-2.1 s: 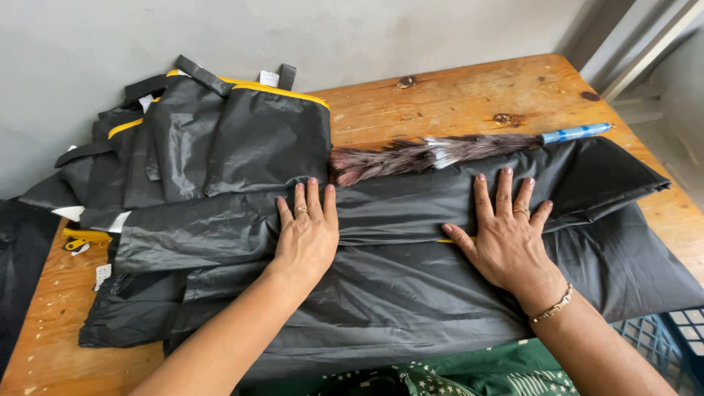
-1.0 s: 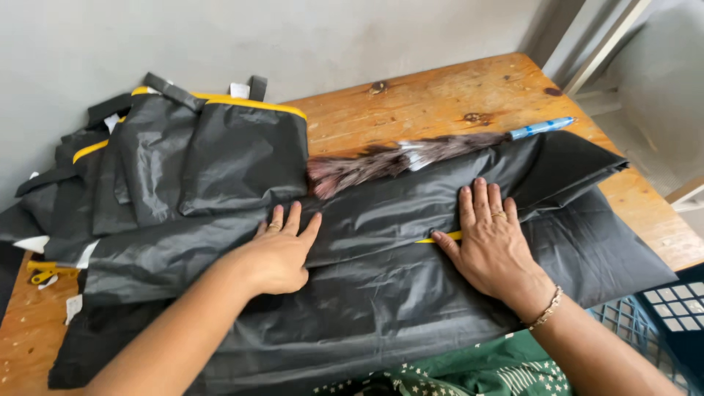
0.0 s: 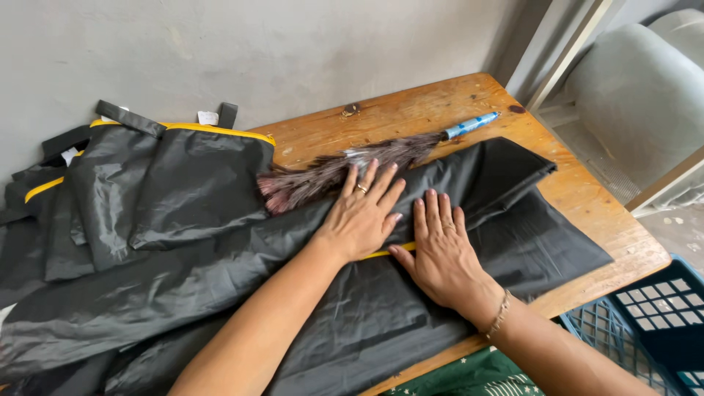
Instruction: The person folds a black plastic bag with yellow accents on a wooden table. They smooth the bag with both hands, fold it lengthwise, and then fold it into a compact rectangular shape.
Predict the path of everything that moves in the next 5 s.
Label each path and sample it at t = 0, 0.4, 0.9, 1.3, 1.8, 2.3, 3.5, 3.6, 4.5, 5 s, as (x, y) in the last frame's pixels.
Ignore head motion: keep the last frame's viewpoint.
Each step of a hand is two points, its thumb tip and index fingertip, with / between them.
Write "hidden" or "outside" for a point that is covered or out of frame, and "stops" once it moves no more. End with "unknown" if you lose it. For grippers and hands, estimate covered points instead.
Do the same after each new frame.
large black plastic bag with yellow accent: (324, 280) (323, 282) (320, 274) (322, 285) (325, 292) (324, 279) (320, 285) (321, 287) (284, 317) (276, 319)
left hand: (398, 217)/(403, 182) (403, 227)/(409, 192) (407, 228)/(410, 192) (411, 227)/(413, 191) (419, 230)/(420, 193) (422, 244)/(418, 197) (409, 252)/(404, 204) (415, 256)/(393, 202) (387, 269)/(371, 217) (411, 246)/(397, 204)
right hand: (386, 248)/(419, 202) (397, 205)/(414, 165) (436, 197)/(460, 162) (448, 203)/(462, 163) (455, 209)/(468, 166) (455, 215)/(474, 172) (381, 245)/(396, 192) (404, 234)/(420, 185) (405, 241)/(422, 193) (383, 262)/(393, 210)

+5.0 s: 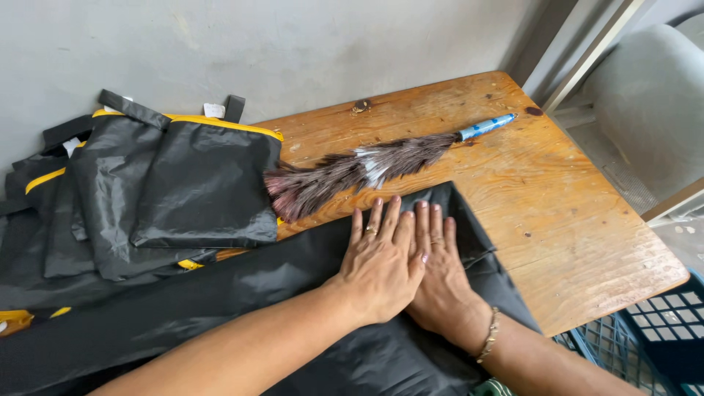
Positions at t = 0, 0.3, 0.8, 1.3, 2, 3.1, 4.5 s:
large black plastic bag with yellow accent: (280, 324) (292, 320) (286, 320) (286, 322) (287, 321) (278, 326) (324, 330)
left hand: (423, 255)/(409, 211) (415, 267)/(398, 222) (403, 274)/(408, 221) (408, 272)/(397, 224) (405, 271)/(396, 223) (411, 276)/(387, 223) (405, 300)/(379, 237)
right hand: (392, 269)/(405, 216) (397, 276)/(401, 226) (369, 259)/(388, 210) (405, 233)/(438, 189) (391, 255)/(398, 212) (439, 222)/(466, 219) (412, 284)/(397, 246)

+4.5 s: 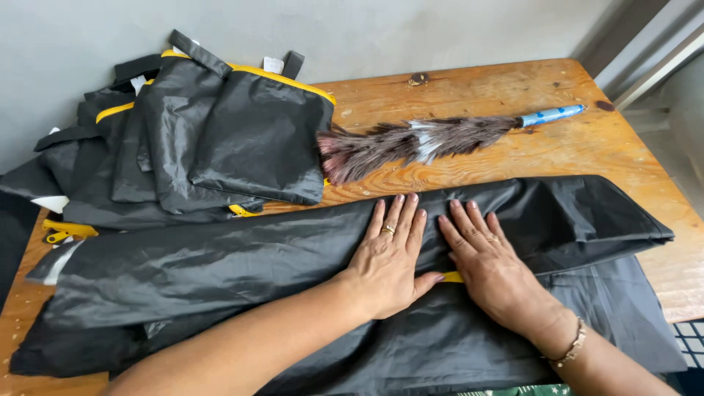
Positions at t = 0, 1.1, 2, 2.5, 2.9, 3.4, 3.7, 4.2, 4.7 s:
large black plastic bag with yellow accent: (357, 291) (396, 285) (426, 284) (434, 284) (433, 285) (433, 285) (434, 284) (421, 284) (416, 279)
left hand: (442, 275)/(424, 209) (378, 255)/(357, 209) (389, 253)/(376, 207) (406, 266)/(396, 218) (395, 254)/(370, 204) (345, 246)/(320, 203) (444, 261)/(427, 215) (397, 268)/(401, 223) (391, 272)/(426, 252)
right hand: (451, 261)/(442, 221) (422, 278)/(427, 229) (431, 281)/(426, 232) (430, 280)/(429, 233) (429, 280)/(429, 232) (429, 281)/(430, 232) (426, 277)/(426, 230) outside/(429, 295) (525, 347)/(482, 310)

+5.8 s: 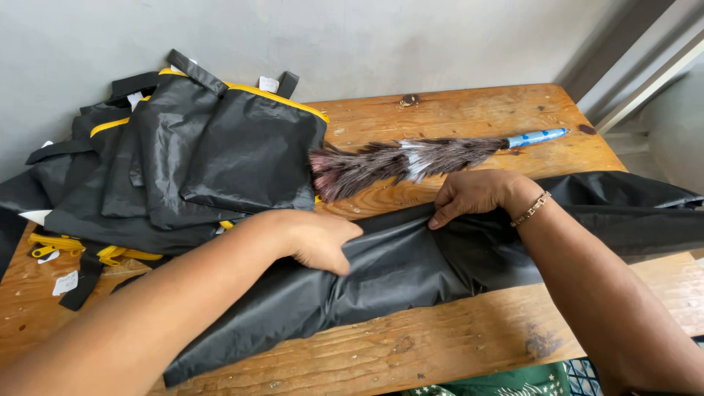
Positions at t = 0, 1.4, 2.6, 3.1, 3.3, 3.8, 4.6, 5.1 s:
large black plastic bag with yellow accent: (407, 259) (402, 253) (392, 279) (384, 279) (383, 280) (383, 273) (378, 298) (362, 294)
left hand: (348, 271)/(351, 252) (385, 218)/(370, 210) (361, 244)/(344, 243) (334, 240)/(305, 248) (331, 240)/(304, 245) (364, 232)/(348, 235) (381, 256)/(363, 260) (346, 259)/(325, 264)
right hand: (437, 223)/(442, 220) (456, 212)/(448, 208) (427, 210)/(448, 220) (427, 208)/(447, 220) (428, 205)/(447, 219) (426, 203)/(444, 214) (392, 284)/(400, 228) (424, 241)/(458, 246)

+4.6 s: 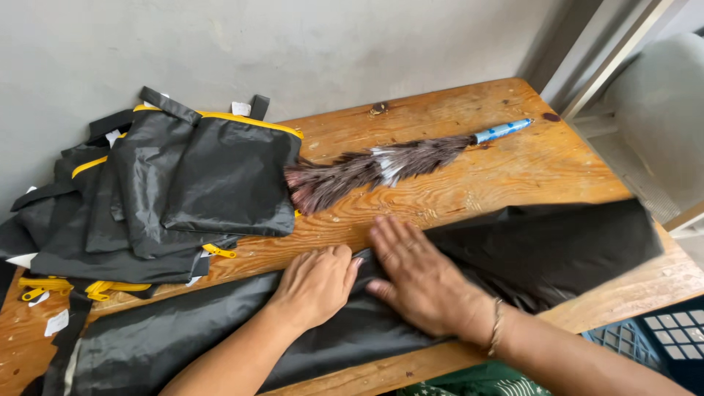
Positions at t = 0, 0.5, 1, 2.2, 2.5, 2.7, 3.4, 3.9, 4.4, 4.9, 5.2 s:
large black plastic bag with yellow accent: (357, 303) (342, 300) (332, 302) (341, 306) (335, 308) (333, 309) (330, 311) (330, 313) (331, 311) (335, 303) (338, 302)
left hand: (358, 261)/(342, 267) (324, 268)/(305, 275) (319, 268)/(300, 269) (407, 241)/(392, 232) (400, 233)/(385, 230) (399, 233)/(385, 233) (399, 234)/(386, 233) (398, 231)/(387, 233) (392, 222)/(383, 227) (398, 235)/(384, 237) (402, 233)/(387, 235)
right hand: (369, 287)/(371, 232) (394, 242)/(429, 243) (410, 214)/(439, 229) (413, 204)/(437, 218) (408, 201)/(432, 218) (408, 201)/(434, 217) (407, 205)/(433, 214) (409, 200)/(429, 209) (411, 198)/(432, 210) (388, 233)/(394, 218) (397, 261)/(410, 206)

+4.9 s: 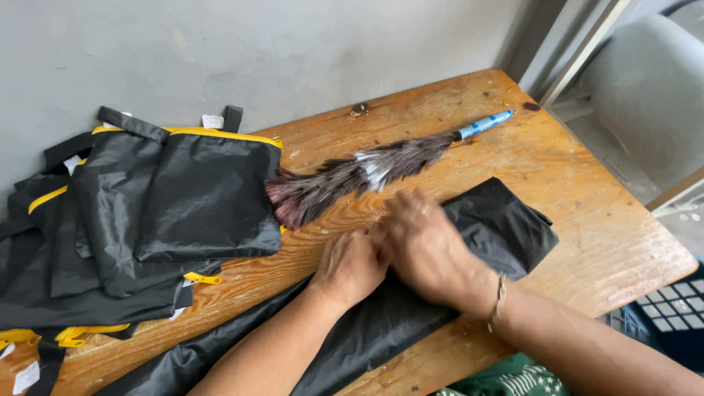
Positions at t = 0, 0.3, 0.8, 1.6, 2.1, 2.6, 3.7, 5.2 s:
large black plastic bag with yellow accent: (330, 321) (333, 321) (337, 319) (319, 339) (321, 332) (310, 326) (304, 333) (294, 325)
left hand: (389, 243)/(374, 246) (393, 241)/(378, 244) (386, 249)/(369, 253) (439, 271)/(410, 227) (466, 304)/(418, 233) (460, 292)/(423, 228) (453, 280)/(438, 230) (433, 219)/(411, 222)
right hand: (379, 243)/(383, 226) (390, 272)/(398, 213) (407, 254)/(415, 205) (401, 295)/(396, 235) (414, 281)/(402, 231) (445, 242)/(455, 221) (450, 238)/(469, 239) (454, 234)/(466, 245)

